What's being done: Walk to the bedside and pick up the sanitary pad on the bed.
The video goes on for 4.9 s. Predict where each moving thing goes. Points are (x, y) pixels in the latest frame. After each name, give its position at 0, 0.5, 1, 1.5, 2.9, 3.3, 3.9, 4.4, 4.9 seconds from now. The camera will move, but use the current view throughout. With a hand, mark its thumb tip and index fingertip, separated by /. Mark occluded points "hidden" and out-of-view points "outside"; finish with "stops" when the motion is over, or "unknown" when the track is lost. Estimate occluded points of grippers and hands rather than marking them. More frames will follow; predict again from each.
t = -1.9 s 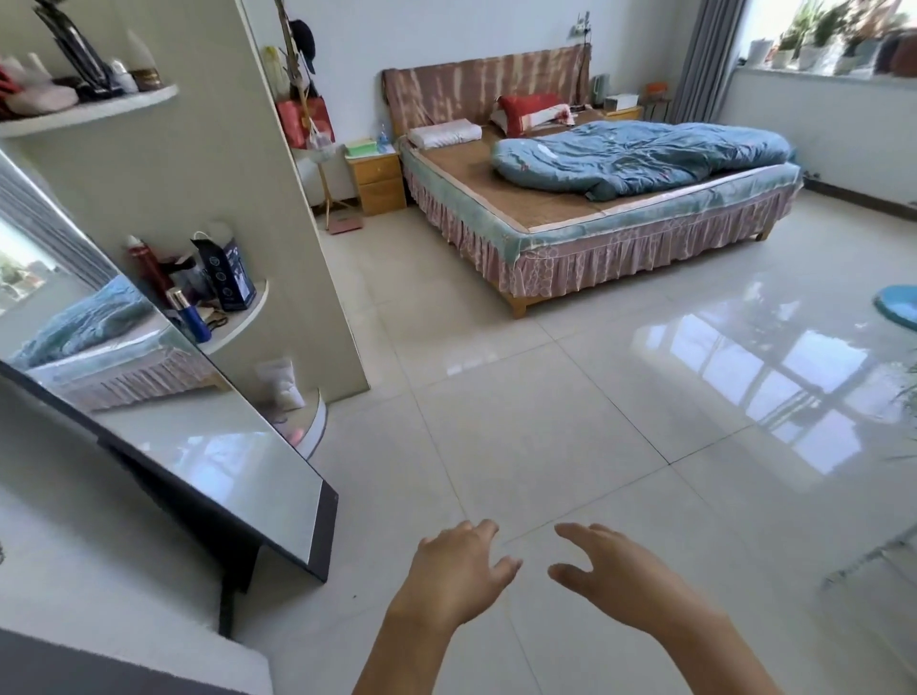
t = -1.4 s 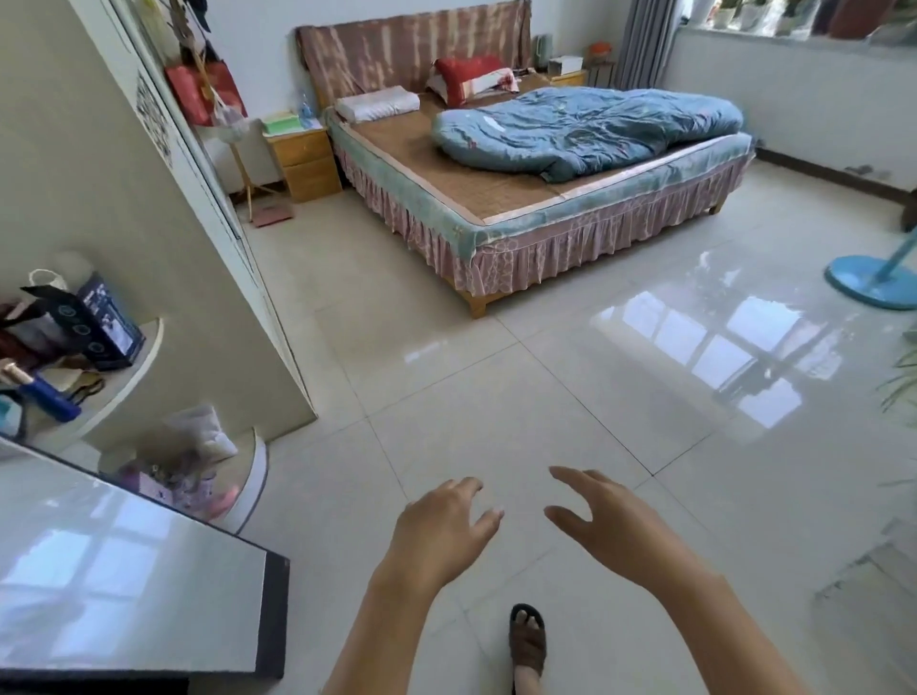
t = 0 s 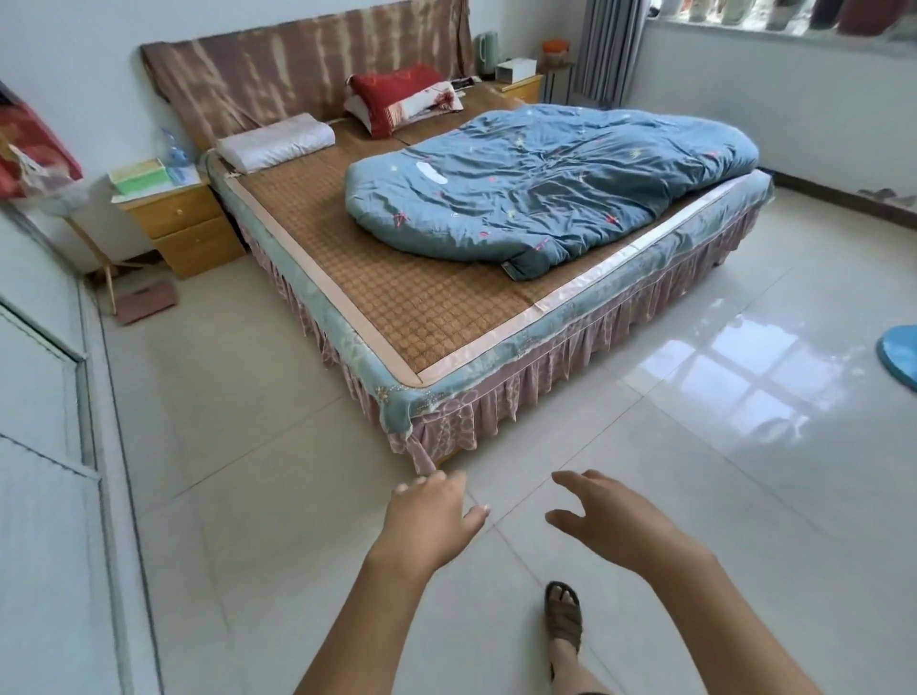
left hand: (489, 493)/(465, 474) (539, 316)/(517, 322) (494, 215)/(480, 220) (468, 208)/(451, 215) (250, 193)/(248, 198) (252, 156)/(254, 161) (288, 128)/(296, 131) (385, 149)/(395, 143) (406, 194)/(414, 190)
right hand: (547, 495)/(552, 460) (571, 311)/(568, 298) (520, 212)/(519, 208) (485, 201)/(482, 201) (266, 190)/(278, 189) (266, 157)/(278, 155) (292, 131)/(308, 132) (387, 151)/(398, 151) (431, 176)/(441, 173)

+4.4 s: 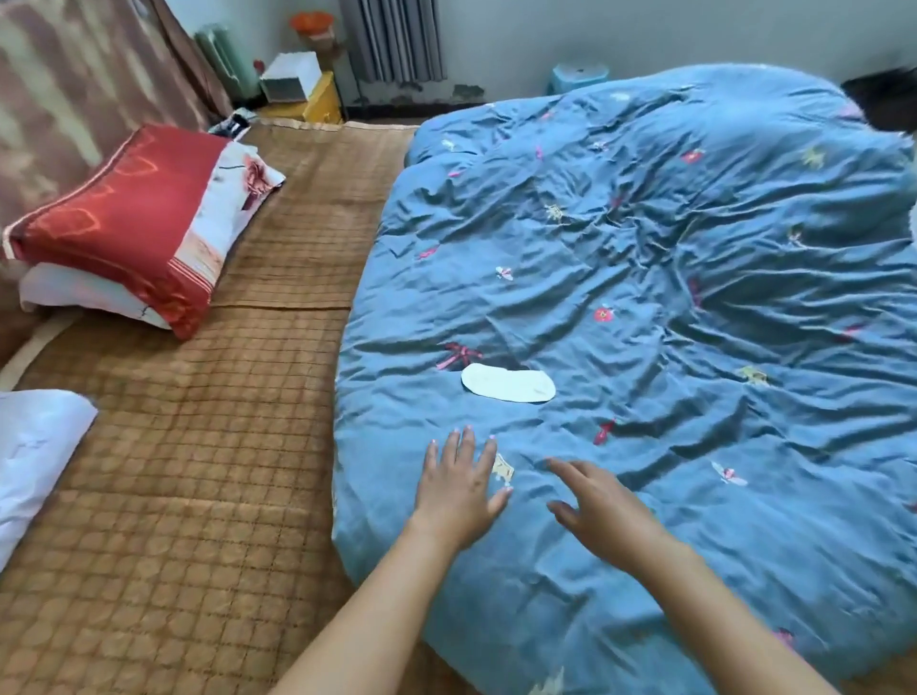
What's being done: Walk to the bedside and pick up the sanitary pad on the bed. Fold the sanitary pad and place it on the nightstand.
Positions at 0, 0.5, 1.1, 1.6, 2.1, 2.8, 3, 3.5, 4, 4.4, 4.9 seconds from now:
white sanitary pad with floral back: (507, 383) (503, 390) (522, 422) (401, 511) outside hidden hidden hidden outside outside outside
left hand: (507, 471)/(491, 421) (494, 466)/(483, 436) (478, 448)/(469, 435) (375, 502)/(400, 502) outside unknown
right hand: (545, 486)/(543, 445) (501, 385)/(501, 360) (515, 405)/(516, 407) (402, 507)/(399, 511) outside unknown

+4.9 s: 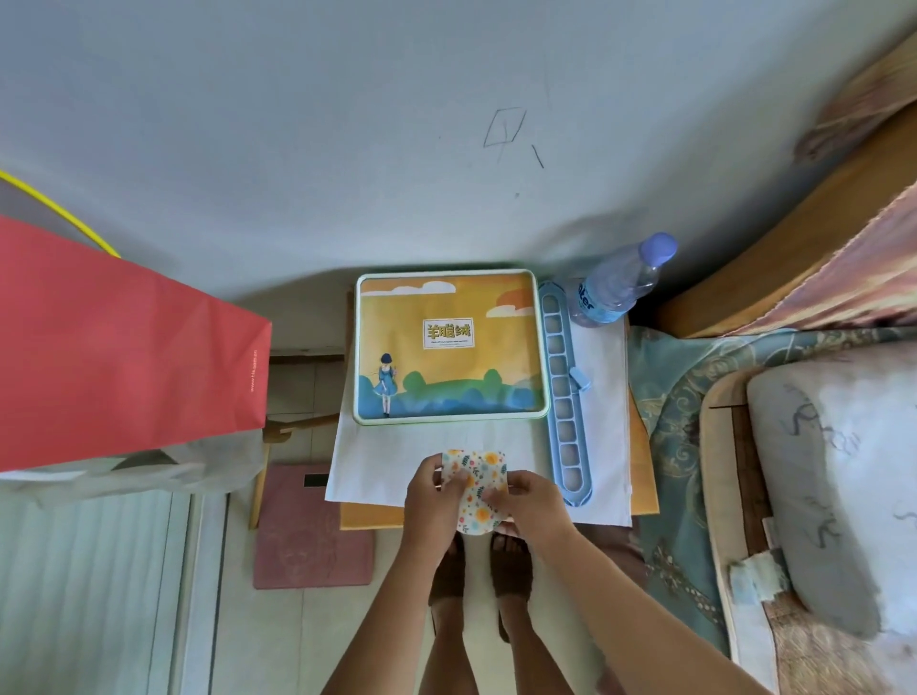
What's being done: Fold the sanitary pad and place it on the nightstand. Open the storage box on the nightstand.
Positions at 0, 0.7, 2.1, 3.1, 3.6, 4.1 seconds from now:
white sanitary pad with floral back: (474, 490) (452, 479) stops
yellow illustrated storage box lid: (449, 345) (449, 345) (443, 323) (582, 417) (672, 475) (636, 462)
left hand: (462, 471)/(452, 456) (375, 437)/(369, 430) (351, 340)/(361, 352) (509, 443)/(479, 409) (596, 473)/(577, 454) (529, 465)/(511, 434)
right hand: (482, 495)/(489, 487) (532, 451)/(530, 444) (519, 312)/(520, 298) (653, 442)/(686, 411) (723, 498)/(764, 486) (681, 485)/(725, 465)

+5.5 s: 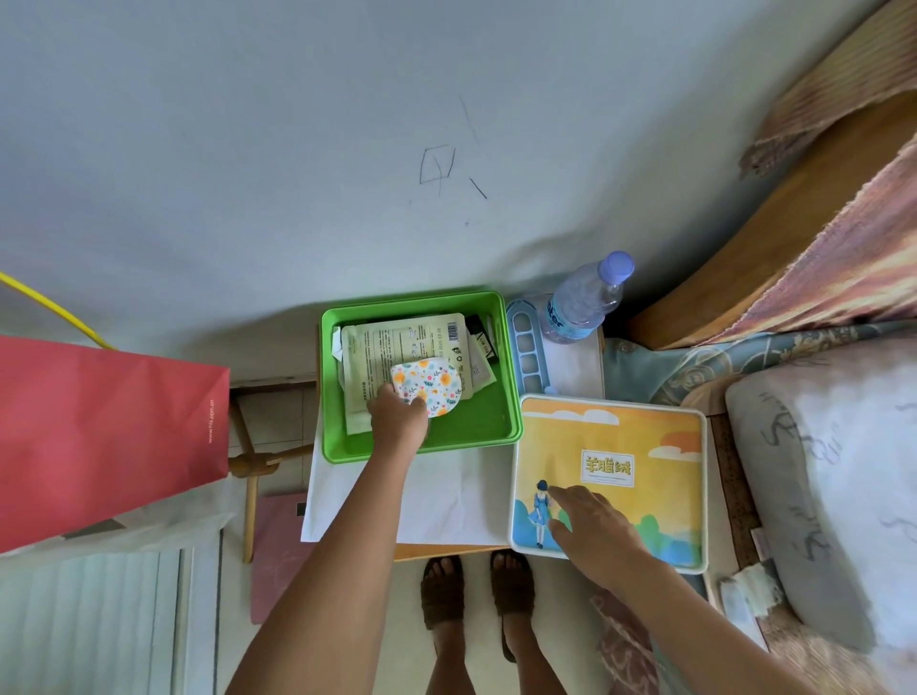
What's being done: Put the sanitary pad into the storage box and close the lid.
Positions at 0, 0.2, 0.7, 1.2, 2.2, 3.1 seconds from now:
yellow illustrated storage box lid: (609, 480) (609, 480) (614, 481) (572, 466) (418, 375) (421, 376)
left hand: (416, 400)/(396, 392) (462, 450)/(448, 431) (527, 486)/(524, 502) (467, 479)/(471, 505) (327, 386)/(332, 395) (312, 362)/(331, 400)
right hand: (552, 509)/(543, 475) (560, 511)/(551, 479) (608, 516)/(595, 485) (610, 499)/(634, 419) (507, 380)/(517, 373) (538, 356)/(530, 391)

